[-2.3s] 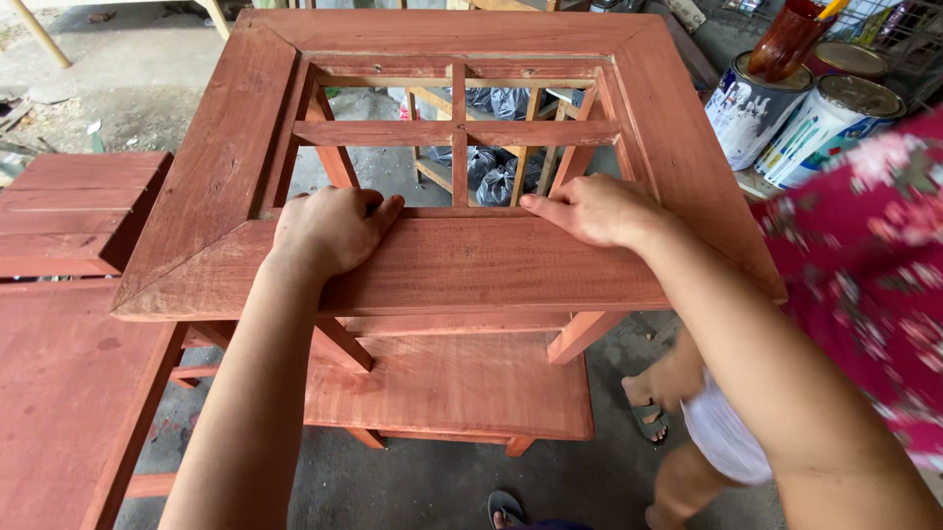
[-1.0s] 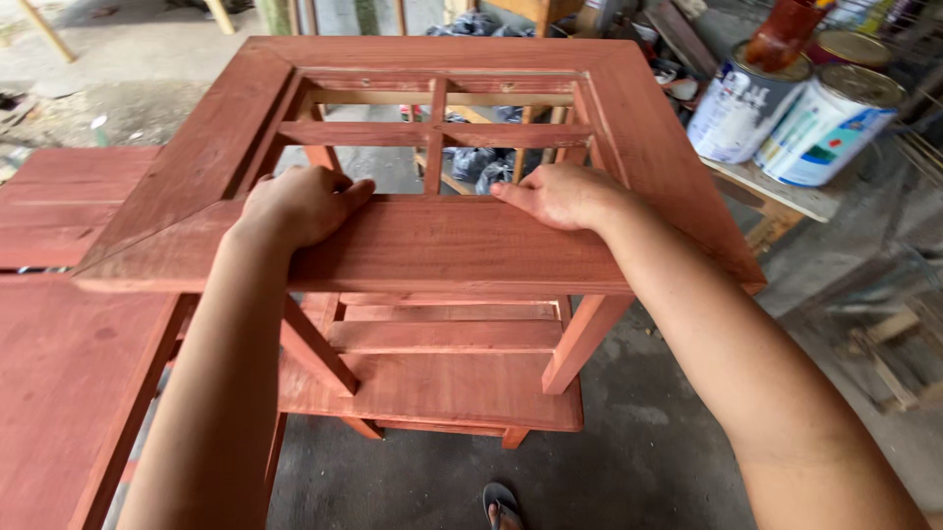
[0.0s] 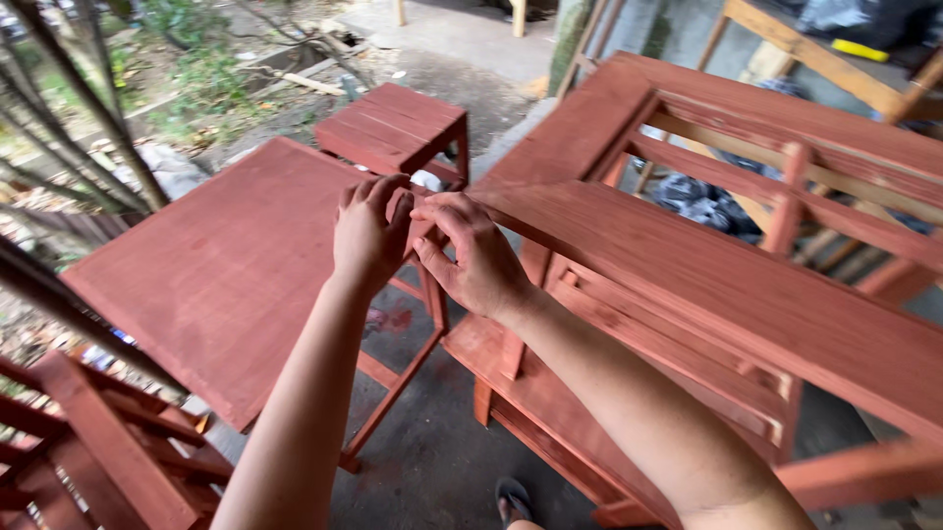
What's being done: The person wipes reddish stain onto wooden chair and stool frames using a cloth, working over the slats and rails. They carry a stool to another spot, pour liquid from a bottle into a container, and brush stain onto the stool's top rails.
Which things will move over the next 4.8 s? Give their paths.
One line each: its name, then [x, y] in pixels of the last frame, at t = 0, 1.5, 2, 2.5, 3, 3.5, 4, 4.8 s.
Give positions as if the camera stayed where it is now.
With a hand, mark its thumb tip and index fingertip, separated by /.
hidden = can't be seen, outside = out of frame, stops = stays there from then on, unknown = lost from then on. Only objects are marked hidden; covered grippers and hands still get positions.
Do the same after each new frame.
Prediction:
red wooden stool with four-plank top: [392, 128] [402, 150] [407, 170] [415, 140] [347, 6] [223, 75] [196, 133] [169, 119]
left hand: [408, 199]/[404, 177] [359, 205]/[353, 215] [382, 200]/[376, 214] [387, 181]/[387, 192] [312, 66]/[315, 77] [167, 112]/[177, 116] [116, 154]/[128, 165] [412, 135]/[381, 62]
right hand: [420, 243]/[418, 216] [444, 165]/[469, 168] [452, 182]/[456, 194] [457, 154]/[468, 158] [415, 32]/[419, 33] [306, 78]/[317, 83] [248, 125]/[262, 136] [411, 158]/[435, 77]

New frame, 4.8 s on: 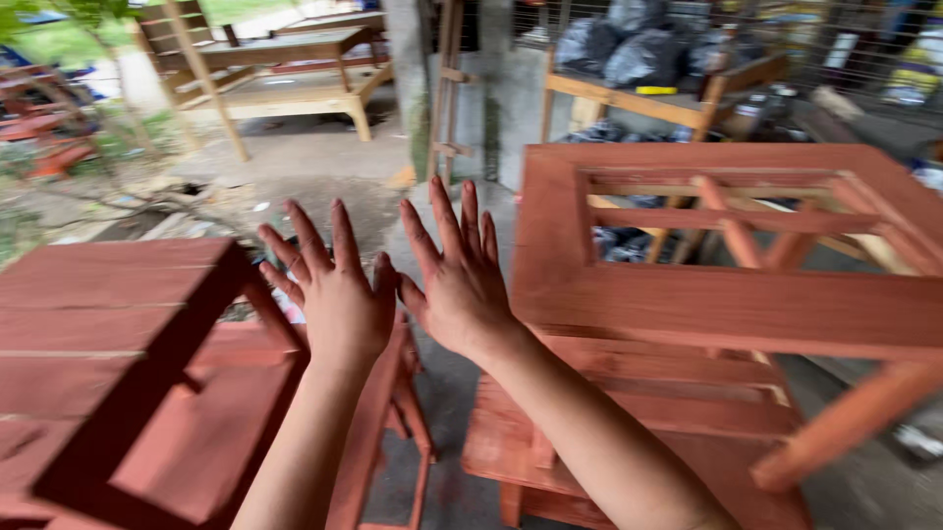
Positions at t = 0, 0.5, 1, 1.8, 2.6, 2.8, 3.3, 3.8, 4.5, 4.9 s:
red-stained plastic cup: hidden outside outside outside [938, 144] [914, 119] [714, 110] [626, 101] [514, 95] [469, 101]
paintbrush with yellow and black handle: hidden outside outside outside outside outside [736, 79] [639, 71] [524, 65] [478, 73]
glass bottle of amber liquid: hidden hidden [715, 54] [715, 54] [715, 54] [715, 54] [715, 54] [715, 54] [598, 66] [556, 79]
silver bottle cap: hidden hidden hidden [717, 26] [717, 26] [717, 26] [717, 26] [717, 26] [598, 26] [554, 43]
left hand: [387, 258]/[336, 202] [722, 252]/[701, 178] outside outside/[938, 147] outside/[889, 123] [919, 141]/[873, 106] [735, 115]/[692, 106] [643, 99]/[604, 99] [528, 98]/[496, 94] [485, 103]/[452, 99]
right hand: [398, 280]/[406, 199] [752, 250]/[808, 176] outside outside [938, 159]/outside [920, 134]/[910, 111] [769, 84]/[756, 76] [684, 40]/[695, 22] [575, 49]/[574, 50] [536, 66]/[534, 66]

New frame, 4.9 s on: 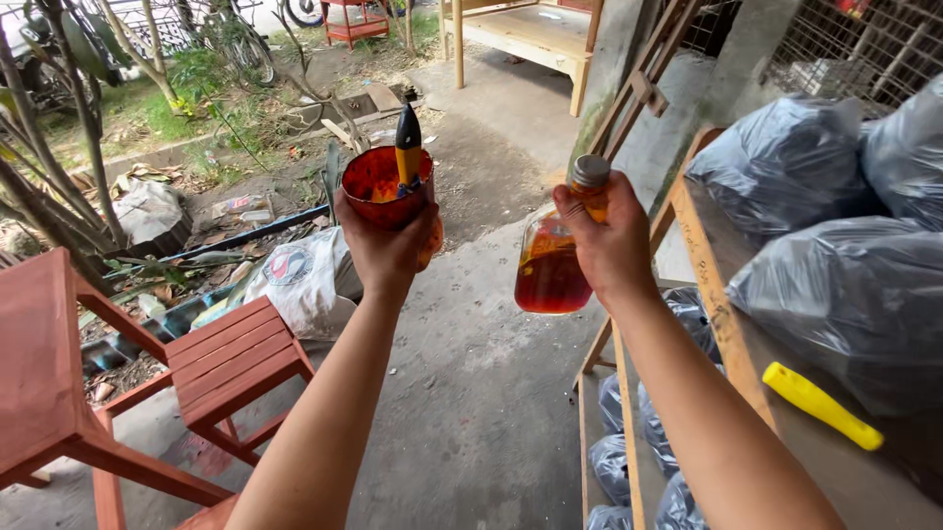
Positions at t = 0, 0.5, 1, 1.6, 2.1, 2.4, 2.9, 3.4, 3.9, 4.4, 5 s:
red-stained plastic cup: [390, 196] [412, 184] [508, 222] [582, 258] [625, 243] [555, 207] [430, 136] [278, 123] [39, 222] outside outside
paintbrush with yellow and black handle: [408, 155] [425, 148] [521, 187] [605, 220] [665, 208] [588, 175] [446, 103] [286, 91] [36, 178] outside outside
glass bottle of amber liquid: [557, 256] [542, 253] [616, 334] [742, 410] [745, 361] [658, 289] [498, 171] [344, 144] [155, 212] [43, 341] [38, 380]
silver bottle cap: [591, 171] [568, 199] [654, 278] [808, 329] [814, 283] [706, 221] [513, 108] [336, 85] [124, 162] outside outside
left hand: [429, 210]/[350, 180] [441, 203]/[371, 166] [533, 249]/[480, 204] [620, 289]/[552, 241] [662, 277]/[593, 218] [587, 238]/[533, 185] [461, 160]/[407, 129] [313, 136]/[255, 119] [88, 209]/[5, 234] [14, 390]/outside [6, 413]/outside
right hand: [559, 193]/[572, 187] [537, 218]/[549, 211] [606, 287]/[623, 277] [730, 328]/[748, 309] [746, 287]/[767, 283] [662, 231]/[683, 232] [496, 135]/[509, 136] [330, 113]/[340, 109] [118, 180]/[123, 175] outside [10, 373]/outside

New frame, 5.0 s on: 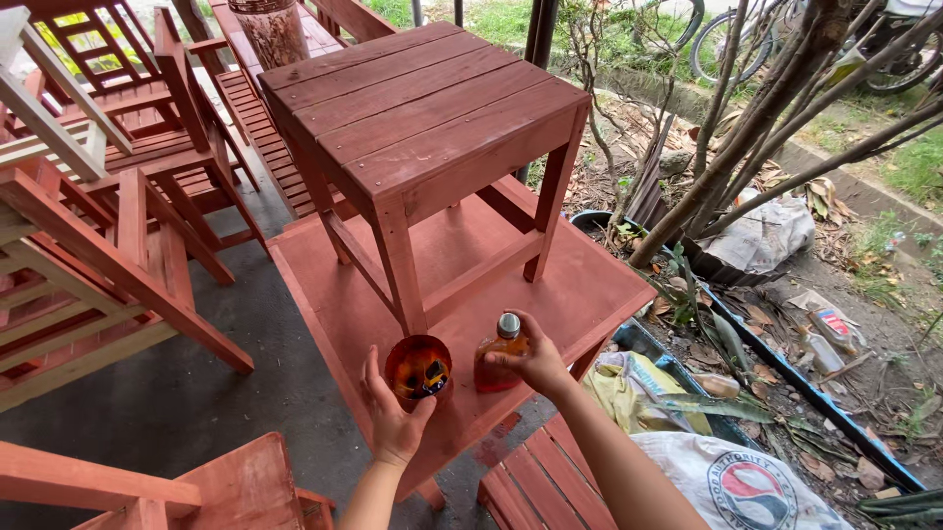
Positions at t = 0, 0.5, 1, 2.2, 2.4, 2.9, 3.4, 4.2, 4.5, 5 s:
red-stained plastic cup: [418, 371] [404, 361] [470, 339] [479, 336] stops
paintbrush with yellow and black handle: [429, 378] [417, 368] [474, 348] [473, 333] stops
glass bottle of amber liquid: [500, 359] [531, 338] [593, 284] [564, 291] [558, 294] [573, 320] [552, 314] [546, 296] [541, 299] [558, 305]
silver bottle cap: [508, 324] [541, 299] [660, 247] [570, 226] [535, 251] hidden hidden [504, 261] [481, 268] [448, 277]
left hand: [437, 392]/[377, 346] [436, 373]/[358, 352] [475, 374]/[447, 314] [440, 321]/[444, 284] [494, 262]/[485, 244] [579, 246]/[558, 254] [541, 236]/[522, 248] [524, 255]/[504, 257] [471, 242]/[455, 261] [458, 277]/[446, 265]
right hand: [488, 357]/[505, 317] [520, 337]/[541, 311] [612, 265]/[616, 262] [556, 283]/[569, 252] [550, 304]/[549, 262] [573, 323]/[556, 262] [545, 329]/[537, 280] [547, 322]/[556, 284] [552, 324]/[557, 291] [567, 318]/[553, 293]

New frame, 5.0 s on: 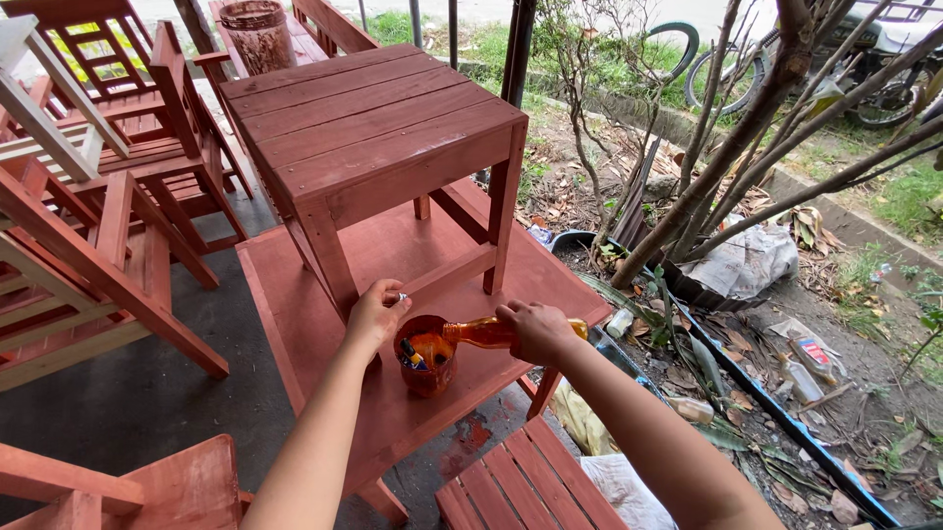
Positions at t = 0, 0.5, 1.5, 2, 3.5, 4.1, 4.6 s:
glass bottle of amber liquid: [508, 333] [505, 328] [495, 343] [502, 344] [533, 327] [462, 371] [270, 472]
silver bottle cap: [401, 299] [402, 306] [413, 321] [415, 314] [507, 299] [356, 378] [200, 460]
left hand: [410, 300]/[400, 287] [414, 308]/[405, 305] [426, 326]/[416, 319] [424, 321]/[411, 311] [496, 304]/[496, 289] [411, 324]/[394, 343] [192, 435]/[191, 443]
right hand: [517, 346]/[504, 320] [517, 335]/[500, 315] [507, 365]/[504, 334] [506, 369]/[511, 335] [523, 354]/[537, 317] [454, 394]/[463, 350] [282, 487]/[291, 433]

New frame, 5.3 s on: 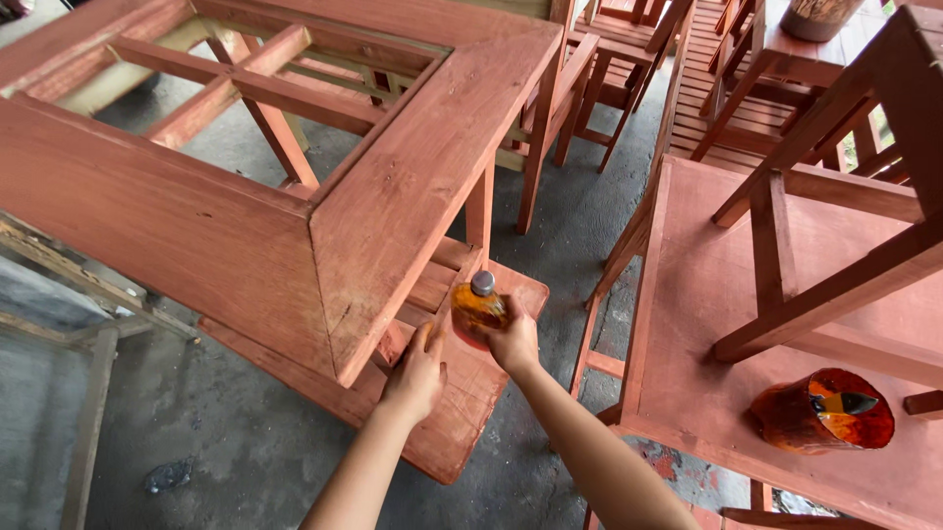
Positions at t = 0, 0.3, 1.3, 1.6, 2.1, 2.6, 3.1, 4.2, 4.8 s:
red-stained plastic cup: [822, 414] [822, 414] [822, 414] [822, 414] [817, 427] [910, 455] outside outside [875, 475]
paintbrush with yellow and black handle: [843, 403] [843, 403] [843, 403] [843, 403] [841, 427] [935, 464] outside outside [899, 484]
glass bottle of amber liquid: [477, 314] [475, 324] [477, 361] [477, 361] [477, 361] [477, 361] hidden hidden hidden
silver bottle cap: [482, 283] [477, 292] [472, 341] [472, 341] [472, 341] [472, 341] hidden hidden hidden
left hand: [443, 366]/[439, 328] [424, 372]/[435, 331] [476, 369]/[473, 327] [603, 381]/[611, 334] [773, 463]/[752, 370] [849, 479]/[816, 396] outside [931, 497]/outside [815, 497]/[812, 423]
right hand: [475, 326]/[494, 305] [473, 334]/[490, 315] [484, 365]/[505, 319] [633, 356]/[642, 332] [819, 418]/[831, 403] [927, 459]/[916, 446] outside outside [884, 479]/[903, 473]

